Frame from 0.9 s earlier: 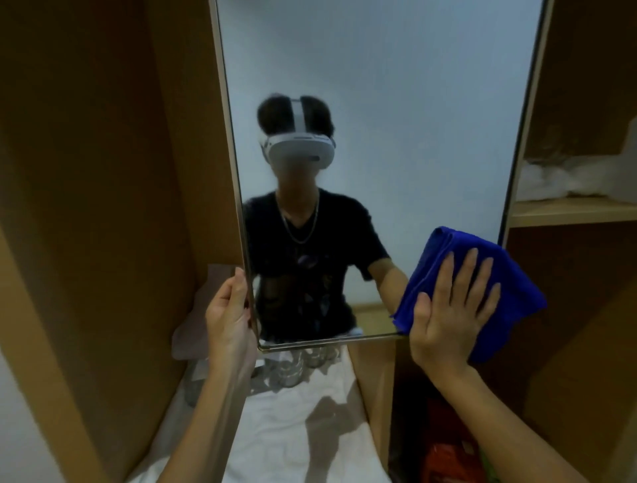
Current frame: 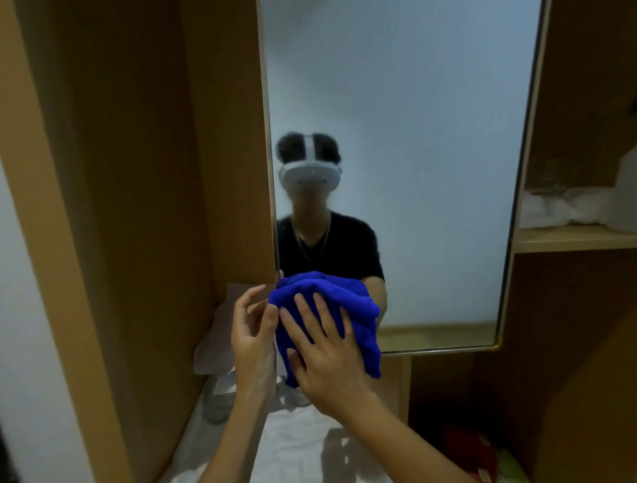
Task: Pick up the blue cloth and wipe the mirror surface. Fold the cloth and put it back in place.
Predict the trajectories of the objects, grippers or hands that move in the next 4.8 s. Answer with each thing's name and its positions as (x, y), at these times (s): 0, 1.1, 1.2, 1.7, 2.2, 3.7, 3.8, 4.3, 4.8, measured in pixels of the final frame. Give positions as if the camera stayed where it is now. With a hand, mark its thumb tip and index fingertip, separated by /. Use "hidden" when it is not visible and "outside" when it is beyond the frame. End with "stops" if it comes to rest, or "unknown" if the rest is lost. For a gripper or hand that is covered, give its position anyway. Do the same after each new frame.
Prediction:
blue cloth: (326, 324) (313, 164) (319, 99) outside outside outside outside (613, 188) (571, 223)
left hand: (274, 296)/(268, 288) (285, 115)/(287, 114) (282, 59)/(284, 56) outside outside (589, 119)/(589, 126) (585, 141)/(583, 147) (537, 181)/(532, 190) (501, 207)/(505, 213)
right hand: (293, 344)/(291, 302) (337, 133)/(349, 161) (344, 58)/(353, 100) outside outside outside outside (616, 168)/(607, 171) (573, 210)/(550, 203)

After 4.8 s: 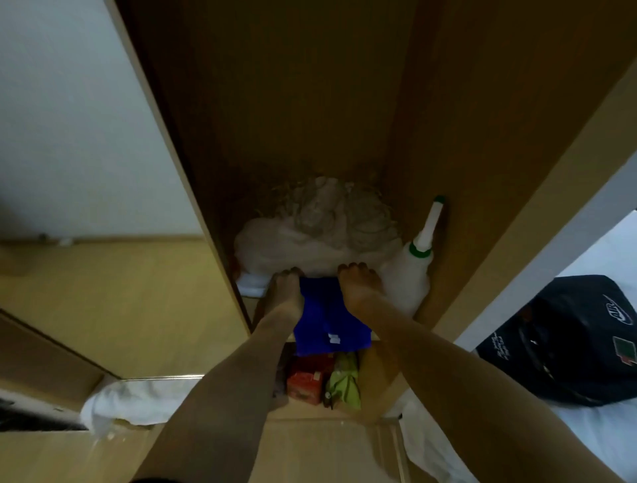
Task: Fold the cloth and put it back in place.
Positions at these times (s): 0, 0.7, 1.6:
left hand: (286, 288)/(299, 284) (335, 342)/(326, 298) (360, 272)/(351, 258)
right hand: (351, 292)/(345, 275) (329, 319)/(330, 298) (408, 236)/(455, 214)

